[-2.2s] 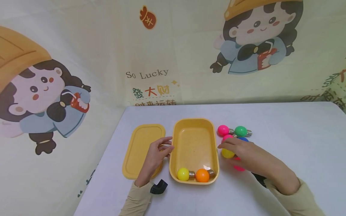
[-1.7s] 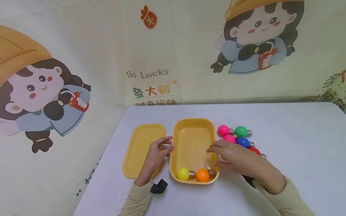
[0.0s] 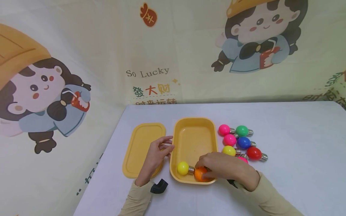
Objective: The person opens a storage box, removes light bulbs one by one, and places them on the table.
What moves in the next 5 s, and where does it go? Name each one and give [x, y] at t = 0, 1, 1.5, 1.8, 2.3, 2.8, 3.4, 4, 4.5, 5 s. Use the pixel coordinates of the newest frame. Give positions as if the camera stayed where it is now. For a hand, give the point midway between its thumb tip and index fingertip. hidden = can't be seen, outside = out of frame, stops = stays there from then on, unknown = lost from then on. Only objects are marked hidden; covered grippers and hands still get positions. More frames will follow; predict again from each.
orange light bulb: [202, 174] [204, 165] [211, 158] [220, 155] [237, 147] [247, 141] [255, 137] [260, 137] stops
right hand: [200, 178] [203, 169] [210, 161] [219, 159] [236, 152] [247, 146] [255, 141] [259, 141] stops

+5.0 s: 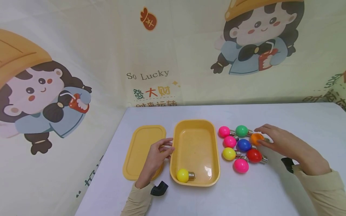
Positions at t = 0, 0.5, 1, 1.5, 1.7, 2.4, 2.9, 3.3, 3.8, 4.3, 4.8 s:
yellow light bulb: [184, 176] [184, 176] [184, 176] [184, 176] [184, 176] [184, 176] [184, 176] [184, 176] [183, 174] [184, 174] [187, 167]
right hand: [257, 142] [246, 142] [234, 145] [218, 151] [213, 154] [195, 163] [184, 168] [180, 172] [180, 177] [180, 180] [184, 172]

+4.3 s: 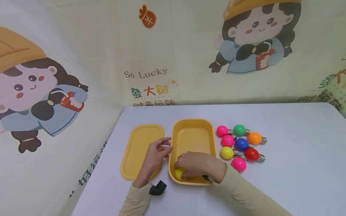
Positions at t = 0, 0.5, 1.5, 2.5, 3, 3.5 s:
yellow light bulb: [182, 173] [185, 166] [217, 149] [257, 142] [262, 145] hidden
right hand: [178, 179] [182, 171] [217, 154] [256, 150] [262, 151] unknown

